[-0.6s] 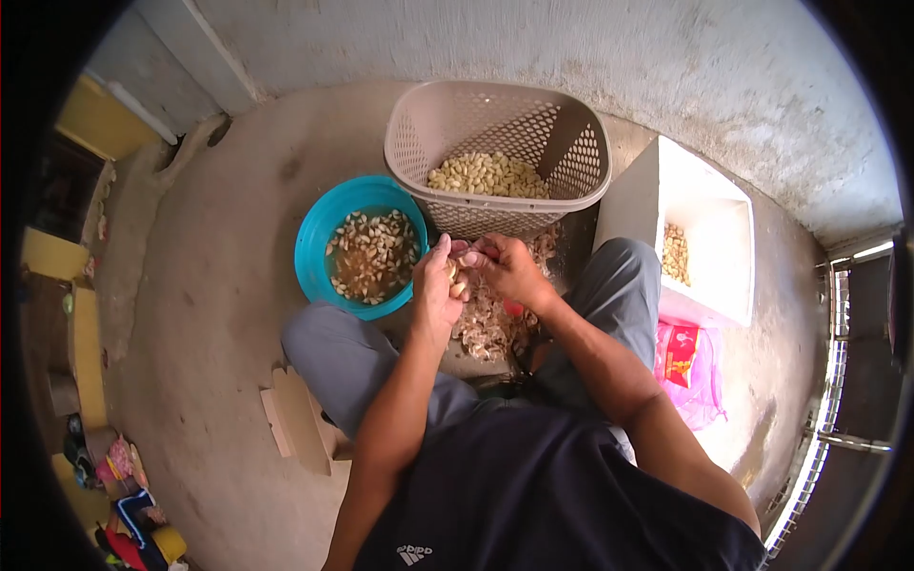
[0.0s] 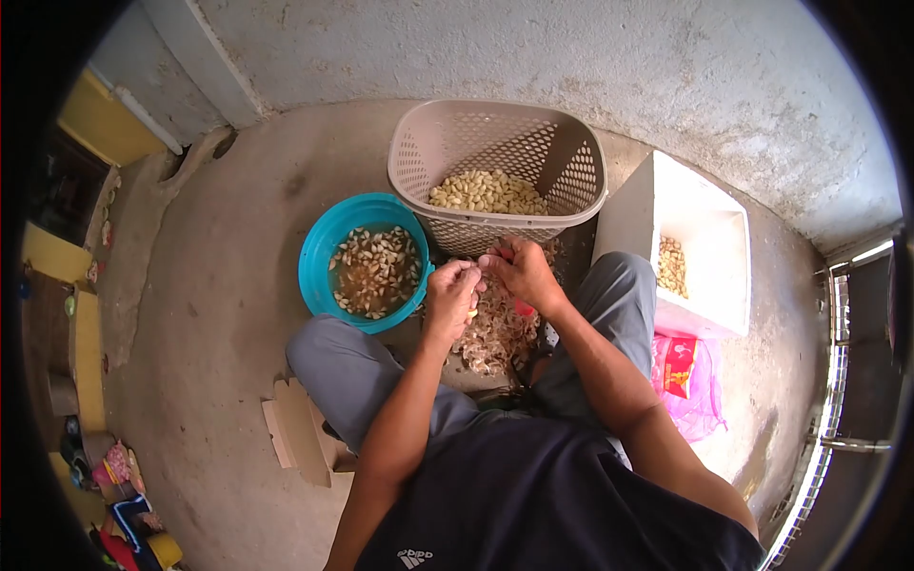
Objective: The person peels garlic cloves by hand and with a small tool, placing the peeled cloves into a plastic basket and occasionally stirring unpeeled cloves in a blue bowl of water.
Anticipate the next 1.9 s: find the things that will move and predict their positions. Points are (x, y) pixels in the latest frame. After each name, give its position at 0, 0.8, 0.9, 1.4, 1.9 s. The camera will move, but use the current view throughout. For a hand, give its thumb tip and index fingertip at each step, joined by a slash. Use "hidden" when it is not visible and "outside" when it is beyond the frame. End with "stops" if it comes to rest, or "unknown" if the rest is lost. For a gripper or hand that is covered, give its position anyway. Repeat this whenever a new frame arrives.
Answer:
right hand: (484, 262)/(495, 260) (480, 262)/(491, 270) (482, 261)/(490, 272) (476, 267)/(483, 276) (482, 296)/(489, 292)

